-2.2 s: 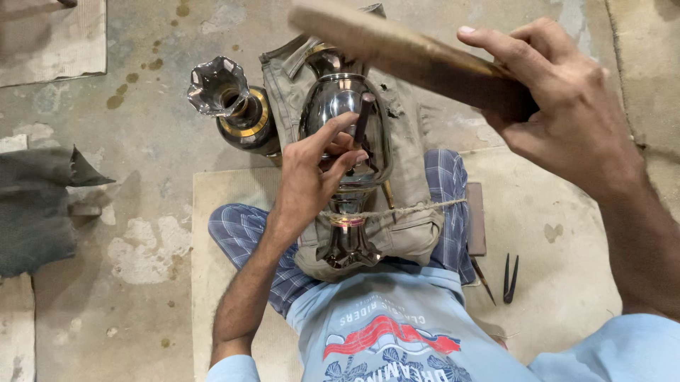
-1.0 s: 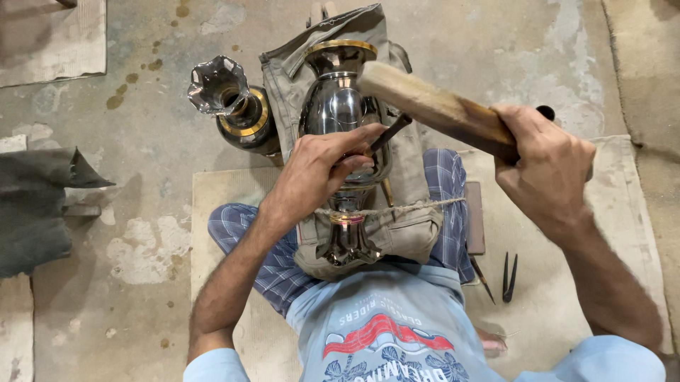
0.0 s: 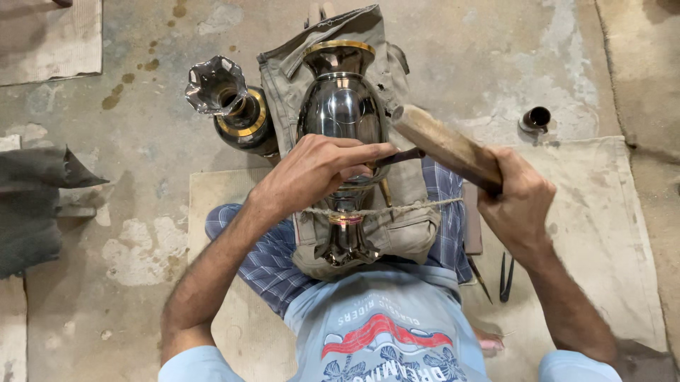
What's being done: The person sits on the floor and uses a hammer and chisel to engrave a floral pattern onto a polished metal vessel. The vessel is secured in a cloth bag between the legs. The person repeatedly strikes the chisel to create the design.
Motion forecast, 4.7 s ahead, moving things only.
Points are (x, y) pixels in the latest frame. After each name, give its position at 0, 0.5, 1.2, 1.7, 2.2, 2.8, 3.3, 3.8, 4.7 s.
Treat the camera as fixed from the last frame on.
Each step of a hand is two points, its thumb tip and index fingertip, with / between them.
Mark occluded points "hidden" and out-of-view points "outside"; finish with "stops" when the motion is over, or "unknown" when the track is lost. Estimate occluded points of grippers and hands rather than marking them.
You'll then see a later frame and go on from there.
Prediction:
wooden mallet stick: (457, 154) (458, 168) (455, 191) (459, 184) (457, 130) (420, 91) (398, 97) (432, 104) (461, 60)
dark metal chisel: (391, 159) (392, 169) (388, 183) (392, 191) (315, 154) (319, 163) (310, 169) (308, 179) (328, 133)
left hand: (357, 169)/(394, 144) (368, 180)/(398, 155) (356, 180)/(399, 168) (349, 180)/(393, 175) (335, 164)/(312, 144) (338, 168)/(316, 153) (335, 172)/(311, 164) (326, 168)/(303, 153) (345, 155)/(317, 116)
right hand: (487, 174)/(486, 156) (484, 176)/(480, 164) (464, 181)/(474, 174) (474, 175)/(477, 169) (481, 155)/(466, 111) (438, 91)/(370, 72) (376, 105)/(315, 90) (410, 117)/(347, 101) (479, 72)/(433, 25)

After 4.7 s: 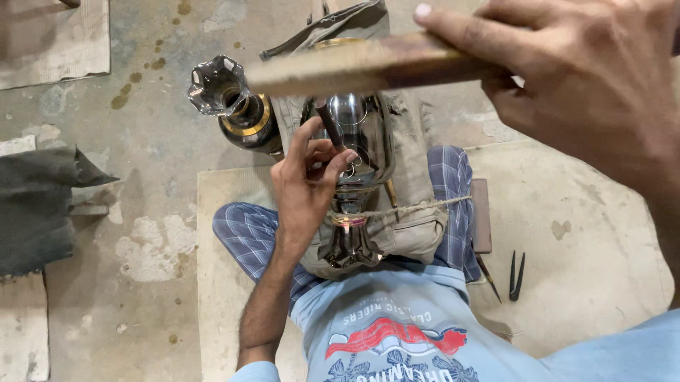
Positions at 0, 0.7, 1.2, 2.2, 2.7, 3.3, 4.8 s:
wooden mallet stick: (467, 56) (481, 100) (440, 151) (499, 136) (501, 84) (473, 98) (478, 87)
dark metal chisel: (333, 132) (359, 132) (398, 134) (395, 139) (371, 129) (347, 131) (358, 133)
left hand: (350, 153)/(321, 114) (358, 157)/(355, 113) (373, 160)/(403, 119) (372, 164)/(393, 123) (362, 154)/(369, 111) (358, 154)/(341, 117) (363, 157)/(352, 114)
right hand: (487, 68)/(438, 20) (507, 114)/(477, 67) (464, 189)/(455, 138) (487, 157)/(516, 118) (502, 118)/(518, 65) (499, 126)/(467, 72) (508, 104)/(459, 51)

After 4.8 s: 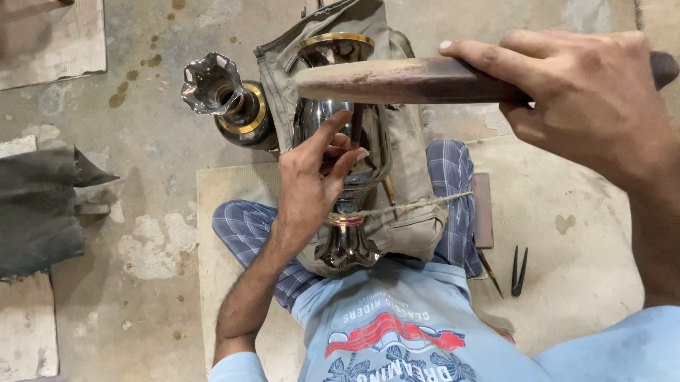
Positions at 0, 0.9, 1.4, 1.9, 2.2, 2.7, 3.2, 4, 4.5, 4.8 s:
wooden mallet stick: (478, 80) (493, 91) (466, 121) (464, 136) (487, 143) (501, 164) (525, 172) (527, 152) (472, 181) (470, 176)
dark metal chisel: (356, 129) (383, 128) (388, 130) (391, 140) (398, 146) (400, 158) (399, 165) (391, 156) (401, 172) (399, 172)
left hand: (361, 153)/(349, 110) (369, 158)/(379, 114) (373, 160)/(383, 116) (374, 163)/(392, 121) (373, 168)/(397, 131) (362, 170)/(403, 144) (367, 177)/(401, 151) (367, 174)/(394, 141) (364, 176)/(403, 156) (358, 176)/(399, 155)
right hand: (510, 97)/(457, 43) (496, 141)/(521, 83) (501, 151)/(500, 113) (490, 167)/(494, 135) (480, 171)/(503, 150) (473, 181)/(495, 172) (477, 181)/(494, 175) (481, 181)/(503, 170) (480, 192)/(487, 176) (487, 194)/(493, 182)

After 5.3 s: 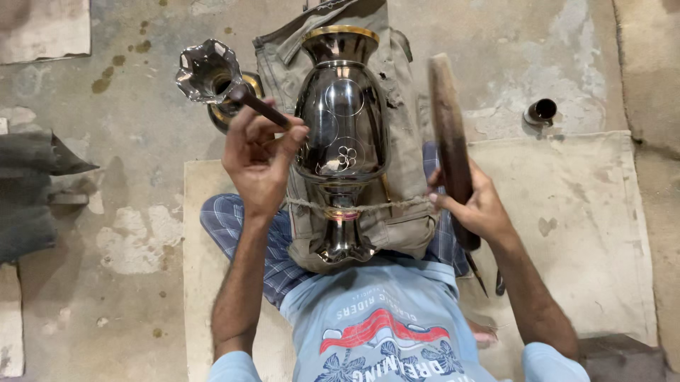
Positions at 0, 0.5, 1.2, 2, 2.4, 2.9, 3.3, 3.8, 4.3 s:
wooden mallet stick: (452, 149) (421, 123) (444, 119) (472, 114) (452, 117) (459, 107) (489, 82) (507, 72) (516, 76)
dark metal chisel: (268, 111) (263, 98) (258, 118) (361, 123) (376, 117) (380, 116) (381, 113) (383, 115) (389, 128)
left hand: (294, 126)/(271, 99) (265, 98)/(286, 98) (265, 118)/(265, 104) (364, 149)/(358, 98) (361, 148)/(371, 102) (370, 151)/(376, 101) (368, 146)/(377, 100) (367, 147)/(378, 101) (376, 155)/(389, 112)
right hand: (429, 196)/(434, 167) (392, 169)/(397, 138) (416, 179)/(427, 132) (457, 172)/(473, 130) (464, 159)/(475, 111) (488, 144)/(486, 92) (522, 116)/(520, 58) (504, 122)/(514, 70) (507, 135)/(522, 89)

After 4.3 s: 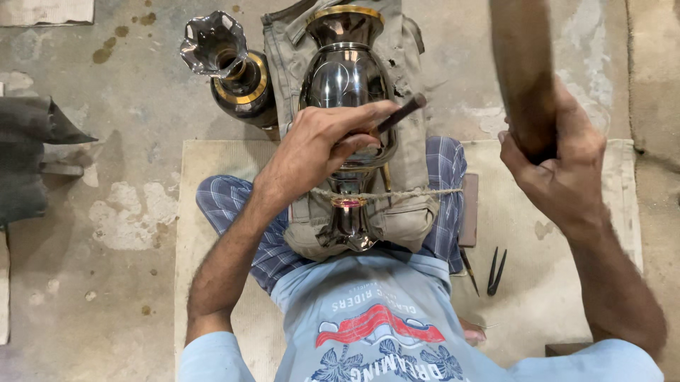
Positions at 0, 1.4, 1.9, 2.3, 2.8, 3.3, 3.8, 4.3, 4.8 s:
wooden mallet stick: (526, 74) (509, 84) (479, 88) (466, 115) (478, 127) (489, 90) (496, 46) (479, 74) (504, 46)
dark metal chisel: (394, 118) (384, 126) (356, 128) (344, 145) (330, 161) (349, 103) (349, 107) (349, 111) (355, 116)
left hand: (379, 145)/(395, 101) (367, 149)/(382, 109) (357, 145)/(349, 111) (352, 151)/(343, 130) (348, 154)/(335, 139) (358, 131)/(342, 89) (357, 133)/(342, 91) (362, 136)/(343, 98) (357, 138)/(347, 100)
right hand: (511, 134)/(530, 88) (518, 119)/(527, 76) (509, 102)/(501, 57) (520, 117)/(466, 81) (518, 123)/(459, 85) (518, 117)/(492, 58) (543, 89)/(522, 5) (509, 91)/(467, 18) (537, 80)/outside

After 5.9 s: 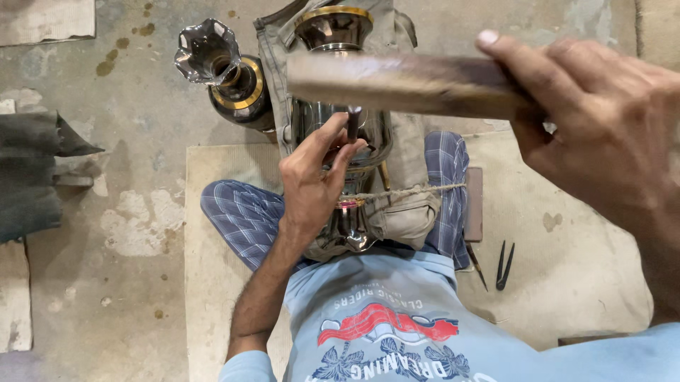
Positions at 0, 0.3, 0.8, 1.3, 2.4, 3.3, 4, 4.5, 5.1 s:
wooden mallet stick: (462, 87) (483, 69) (513, 68) (574, 104) (473, 159) (426, 107) (493, 135) (487, 81) (426, 48)
dark metal chisel: (353, 127) (359, 124) (374, 127) (390, 138) (414, 172) (272, 98) (309, 93) (292, 82) (254, 85)
left hand: (356, 145)/(344, 113) (357, 145)/(350, 111) (367, 149)/(367, 109) (363, 158)/(391, 121) (363, 166)/(412, 153) (281, 88)/(263, 65) (325, 123)/(306, 79) (309, 103)/(283, 62) (266, 72)/(247, 52)
right hand: (516, 97)/(491, 36) (511, 99)/(487, 61) (497, 115)/(517, 73) (504, 132)/(520, 107) (478, 158)/(486, 145) (388, 163)/(412, 101) (426, 177)/(440, 168) (481, 133)/(487, 104) (431, 110)/(439, 60)

